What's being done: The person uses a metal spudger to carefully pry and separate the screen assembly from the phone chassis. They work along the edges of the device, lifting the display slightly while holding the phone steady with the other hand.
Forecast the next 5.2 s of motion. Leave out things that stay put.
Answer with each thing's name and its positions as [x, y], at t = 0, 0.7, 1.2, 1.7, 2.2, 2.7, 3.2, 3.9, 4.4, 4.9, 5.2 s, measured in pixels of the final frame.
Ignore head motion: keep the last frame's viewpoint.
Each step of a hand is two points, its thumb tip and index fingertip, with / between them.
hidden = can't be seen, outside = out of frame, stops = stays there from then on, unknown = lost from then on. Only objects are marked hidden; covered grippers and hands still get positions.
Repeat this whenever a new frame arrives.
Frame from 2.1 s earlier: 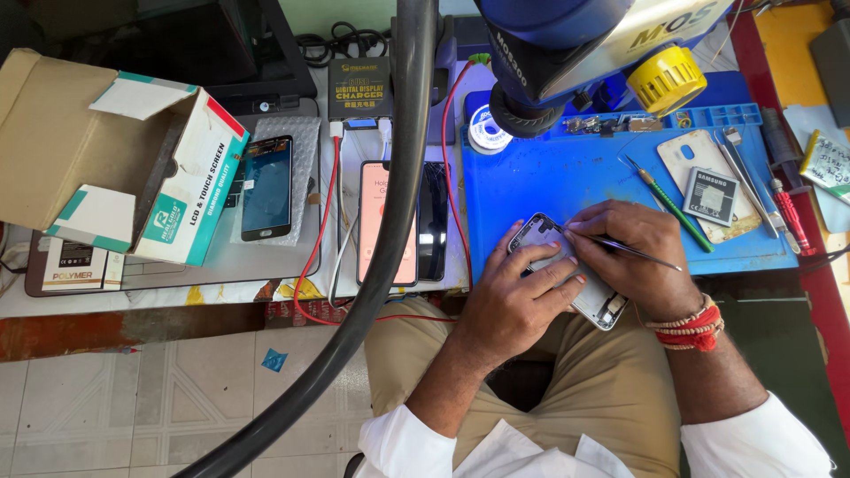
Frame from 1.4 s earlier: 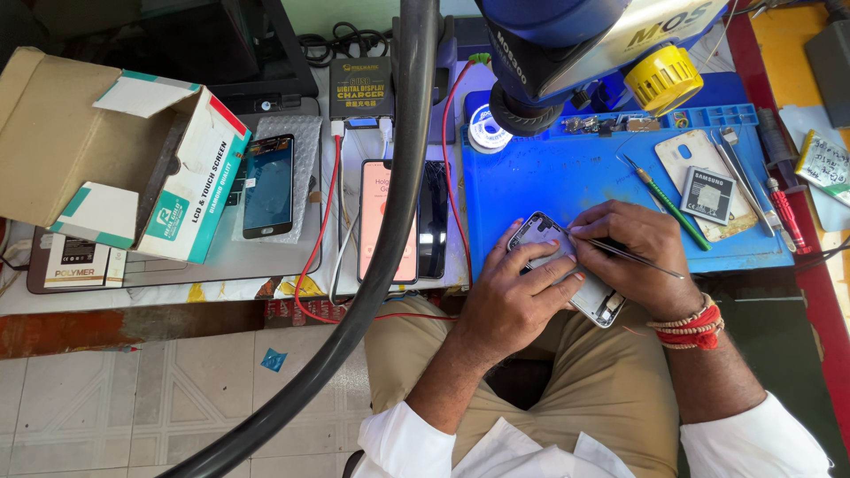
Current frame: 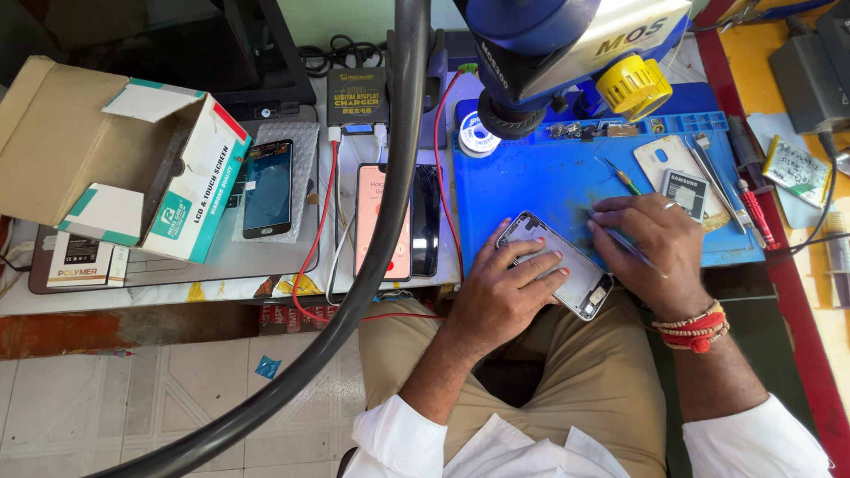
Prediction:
thin metal spudger: [630, 247] outside [437, 451] [366, 477] [436, 372] [342, 372] [414, 217] outside outside outside outside
opened silver phone chassis: [555, 266] [322, 470] outside outside [399, 432] [305, 422] [363, 268] outside outside outside outside
left hand: [551, 295]/[563, 276] outside outside outside [385, 439]/[366, 399] [288, 414]/[278, 381] [342, 264]/[337, 234] outside outside outside outside
right hand: [594, 227]/[599, 224] [352, 454]/[354, 446] [384, 441]/[383, 425] [313, 463]/[312, 454] [388, 359]/[391, 349] [305, 344]/[305, 340] [373, 204]/[381, 198] [350, 475]/[353, 473] outside outside outside

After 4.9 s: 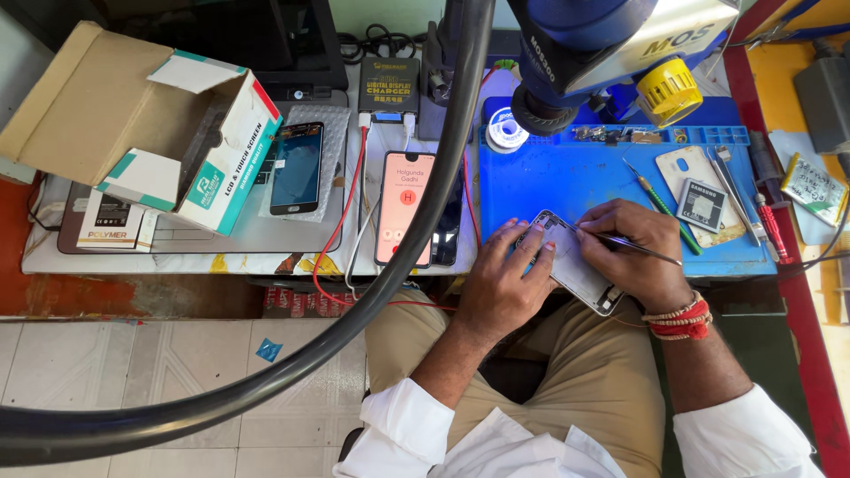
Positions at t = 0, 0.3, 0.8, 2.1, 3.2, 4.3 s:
thin metal spudger: [627, 246] [636, 245] [689, 262] [809, 315] [796, 222] [769, 107]
opened silver phone chassis: [572, 263] [589, 261] [632, 283] [749, 346] [748, 260] [722, 139]
left hand: [557, 271]/[553, 244] [566, 266]/[566, 243] [609, 293]/[608, 265] [719, 357]/[723, 327] [719, 273]/[718, 238] [697, 159]/[698, 123]
right hand: [582, 231]/[590, 226] [593, 233]/[602, 227] [635, 251]/[645, 245] [746, 306]/[756, 301] [736, 221]/[743, 212] [714, 113]/[720, 103]

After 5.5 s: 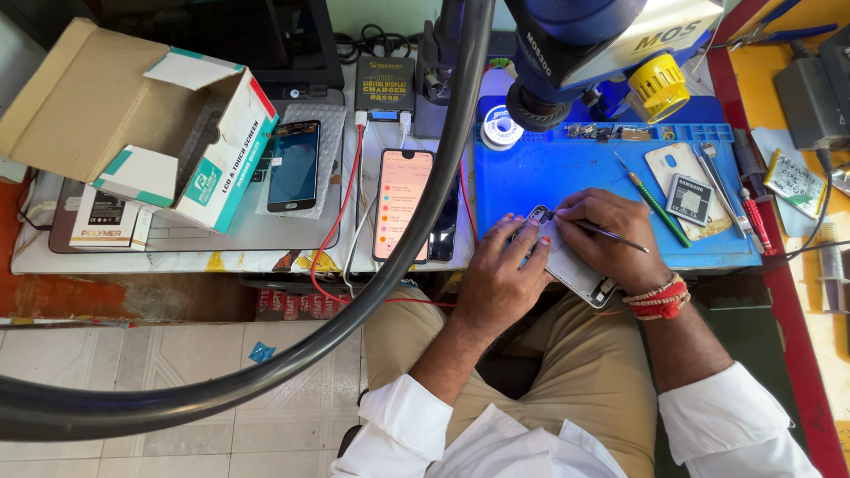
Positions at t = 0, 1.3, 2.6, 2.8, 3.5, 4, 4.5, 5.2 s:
thin metal spudger: [602, 232] [576, 273] [392, 338] [383, 336] [393, 345] [435, 349] [461, 354] [510, 361]
opened silver phone chassis: [567, 256] [537, 298] [359, 363] [351, 366] [362, 370] [394, 379] [426, 387] [471, 392]
left hand: [547, 271]/[544, 241] [526, 317]/[512, 283] [354, 383]/[332, 347] [345, 388]/[323, 351] [359, 390]/[336, 356] [389, 401]/[368, 365] [418, 410]/[398, 372] [463, 415]/[444, 376]
right hand: [559, 221]/[566, 216] [536, 271]/[545, 262] [359, 328]/[363, 324] [348, 328]/[353, 320] [358, 332]/[364, 329] [394, 339]/[399, 336] [418, 344]/[426, 338] [463, 348]/[471, 345]

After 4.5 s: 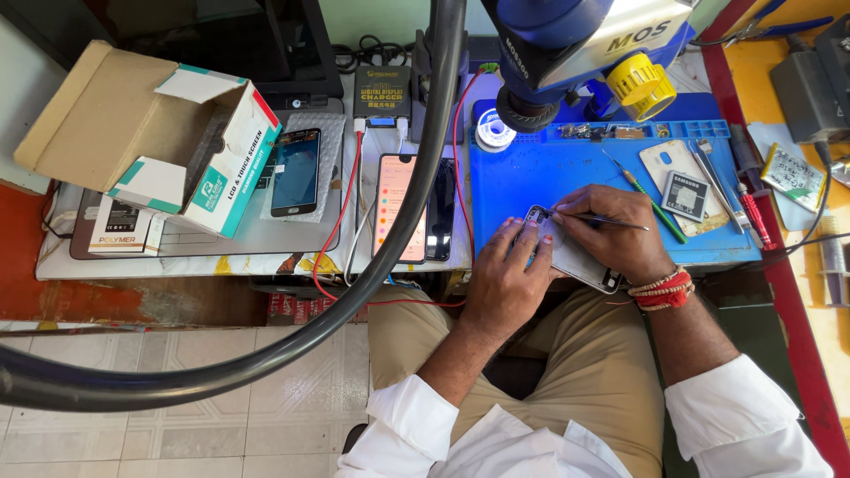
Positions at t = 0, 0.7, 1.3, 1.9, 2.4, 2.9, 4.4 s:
thin metal spudger: [600, 220] [644, 223] [648, 223] [678, 212] [703, 203] [716, 207] [780, 190]
opened silver phone chassis: [571, 250] [610, 252] [626, 254] [648, 241] [672, 232] [692, 228] [769, 243]
left hand: [561, 273]/[547, 237] [599, 276]/[586, 239] [613, 277]/[600, 240] [634, 265]/[624, 227] [657, 254]/[647, 219] [680, 248]/[667, 218] [747, 264]/[742, 230]
right hand: [558, 220]/[567, 212] [598, 220]/[607, 215] [605, 223]/[611, 215] [632, 210]/[643, 204] [654, 203]/[664, 195] [674, 201]/[685, 194] [731, 203]/[730, 197]

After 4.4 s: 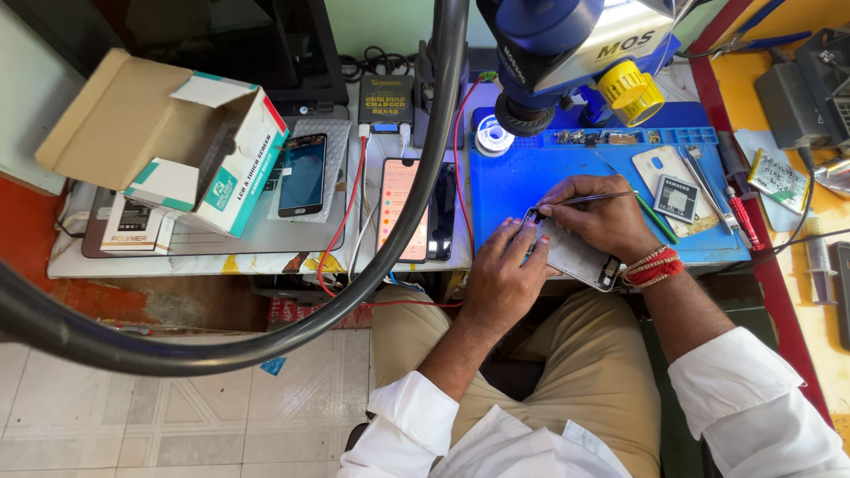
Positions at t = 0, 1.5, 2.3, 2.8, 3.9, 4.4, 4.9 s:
thin metal spudger: [587, 199] [616, 253] [605, 259] [598, 254] [623, 206] [632, 183] [633, 176]
opened silver phone chassis: [570, 250] [596, 294] [588, 295] [583, 280] [602, 248] [608, 227] [614, 222]
left hand: [556, 270]/[545, 237] [579, 312]/[568, 284] [579, 315]/[562, 281] [580, 297]/[559, 267] [591, 262]/[578, 234] [597, 245]/[582, 215] [603, 241]/[586, 210]
right hand: [547, 211]/[547, 205] [589, 260]/[590, 245] [563, 261]/[568, 253] [560, 245]/[571, 242] [582, 211]/[586, 206] [588, 190]/[591, 183] [589, 186]/[591, 182]

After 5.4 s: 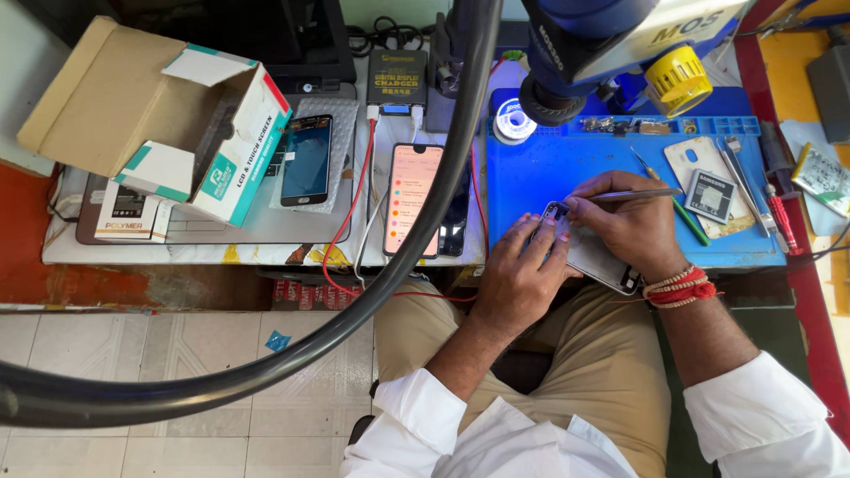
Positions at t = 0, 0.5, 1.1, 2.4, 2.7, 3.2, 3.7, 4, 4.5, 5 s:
thin metal spudger: [623, 197] [623, 208] [641, 197] [580, 291] [586, 263] [641, 207] [652, 235] [657, 229] [696, 103] [645, 3]
opened silver phone chassis: [591, 248] [600, 257] [598, 252] [621, 353] [639, 345] [661, 320] [649, 155] [644, 80] [639, 60] [635, 64]
left hand: [580, 273]/[564, 234] [591, 280]/[572, 245] [587, 271]/[574, 235] [595, 360]/[580, 340] [599, 348]/[581, 344] [621, 340]/[609, 309] [624, 182]/[610, 147] [626, 107]/[615, 71] [616, 86]/[611, 50] [615, 90]/[607, 54]
right hand: [573, 201]/[576, 194] [572, 218]/[576, 211] [591, 189]/[594, 185] [578, 274]/[566, 243] [578, 252]/[575, 216] [626, 202]/[629, 183] [634, 213]/[646, 238] [627, 216]/[644, 228] [667, 109]/[680, 104] [628, 17]/[636, 11]

